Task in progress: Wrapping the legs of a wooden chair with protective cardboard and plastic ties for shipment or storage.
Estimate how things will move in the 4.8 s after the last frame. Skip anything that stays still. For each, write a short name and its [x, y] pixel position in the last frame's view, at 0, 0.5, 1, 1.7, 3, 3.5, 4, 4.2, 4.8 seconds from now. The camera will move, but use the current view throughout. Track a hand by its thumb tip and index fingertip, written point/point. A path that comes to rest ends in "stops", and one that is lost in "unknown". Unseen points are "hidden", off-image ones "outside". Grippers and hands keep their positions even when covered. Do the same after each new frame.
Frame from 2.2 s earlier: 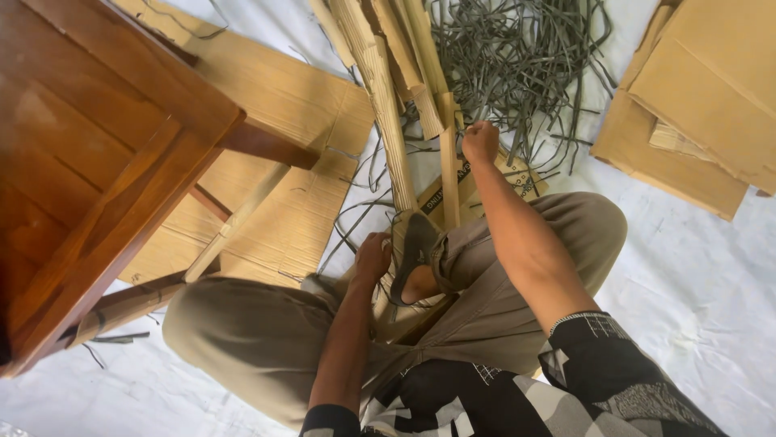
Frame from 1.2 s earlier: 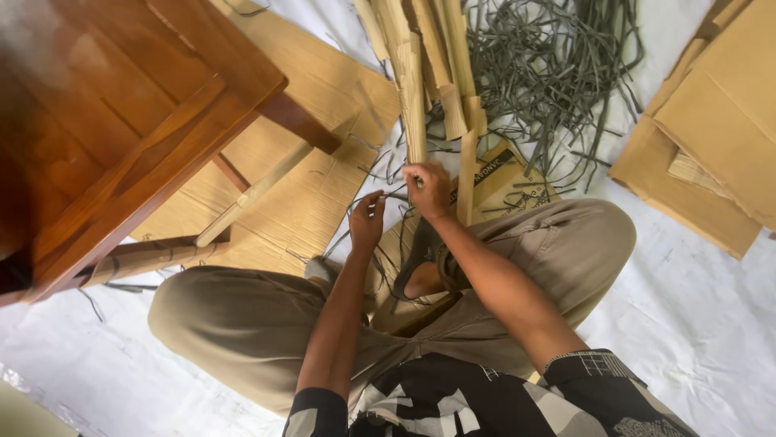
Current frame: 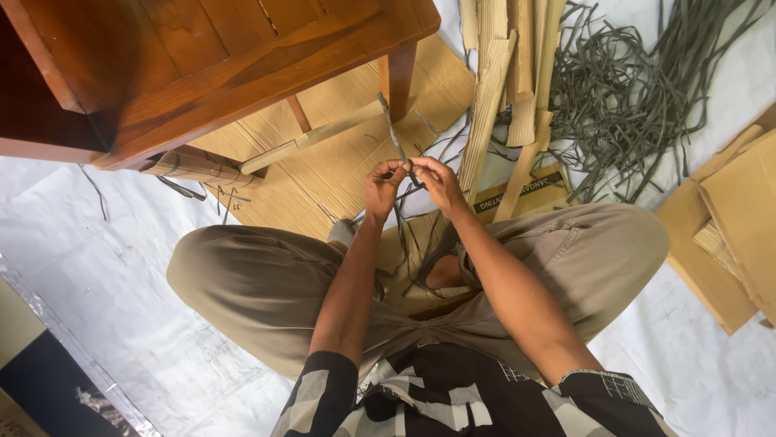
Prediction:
short dark plastic tie: [396, 143] [389, 152] [394, 144] [391, 163] [378, 117] [383, 128] [381, 111] [388, 110] [382, 119]
left hand: [412, 165]/[408, 162] [369, 130]/[370, 115] [379, 117]/[375, 106] [380, 108]/[378, 111] [374, 119]/[380, 115] [376, 110]/[384, 110] [365, 108]/[375, 106] [379, 114]/[375, 104] [391, 112]/[381, 110]
right hand: [414, 170]/[409, 159] [405, 178]/[401, 169] [403, 158]/[399, 147] [385, 134]/[386, 117] [381, 106]/[377, 108] [385, 122]/[380, 118] [382, 111]/[380, 111] [386, 112]/[392, 113] [386, 121]/[384, 119]

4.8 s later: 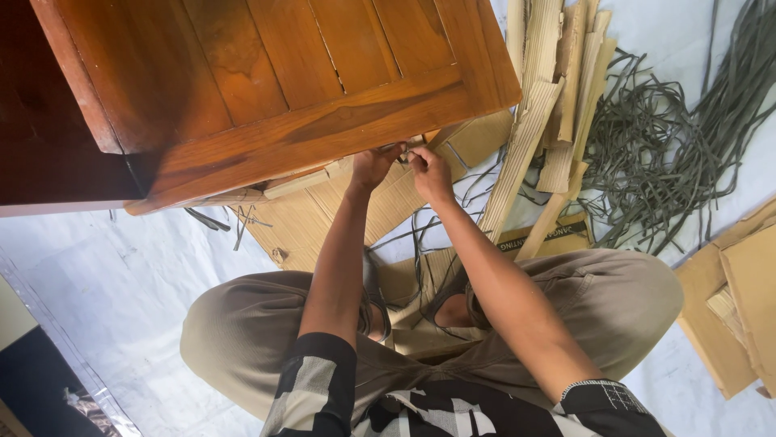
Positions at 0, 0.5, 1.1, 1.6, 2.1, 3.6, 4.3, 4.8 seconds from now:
left hand: [415, 148]/[405, 144] [411, 149]/[399, 143] [386, 141]/[391, 136] [398, 136]/[399, 136] [399, 141]/[396, 145] stops
right hand: [410, 157]/[407, 154] [410, 152]/[409, 147] [431, 170]/[429, 167] [425, 177]/[425, 176] [411, 157]/[411, 146] [411, 149]/[408, 143] [406, 150]/[405, 146] [405, 145]/[406, 142]

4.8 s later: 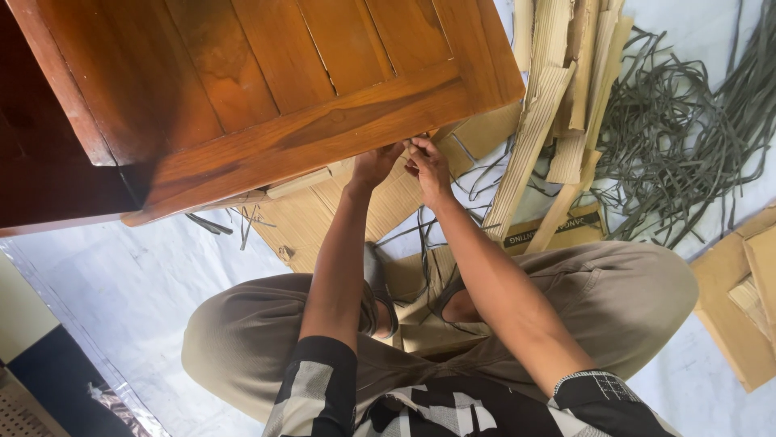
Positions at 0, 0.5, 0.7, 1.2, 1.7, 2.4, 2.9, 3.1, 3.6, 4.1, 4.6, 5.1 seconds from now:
long dark plastic tie: hidden hidden hidden hidden hidden [421, 223] [426, 222] [438, 207] [444, 233] [440, 193] [430, 219] [438, 233]
left hand: [402, 143]/[398, 146] [406, 134]/[396, 144] [405, 135]/[396, 144] [409, 138]/[399, 147] [412, 146]/[403, 146] [407, 143]/[403, 140] [403, 187]/[401, 195] [419, 213]/[414, 216] [438, 230]/[434, 225] [430, 227]/[427, 224] [421, 246]/[419, 239] [446, 210]/[445, 208]
right hand: [408, 145]/[409, 141] [405, 155]/[409, 156] [403, 162]/[406, 164] [406, 167]/[408, 171] [405, 173]/[405, 176] [449, 232]/[446, 224] [458, 209]/[455, 204] [468, 205]/[469, 197] [497, 205]/[497, 195] [537, 186]/[524, 175] [476, 234]/[476, 234] [451, 242]/[448, 238]

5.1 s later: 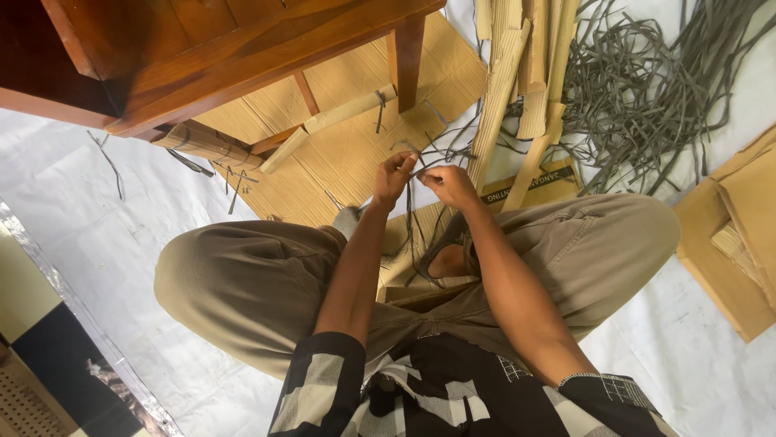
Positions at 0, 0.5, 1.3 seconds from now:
left hand: [418, 154]/[418, 157] [408, 161]/[409, 162] [406, 175]/[406, 173]
right hand: [422, 179]/[420, 178] [407, 205]/[409, 204] [392, 155]/[395, 152]

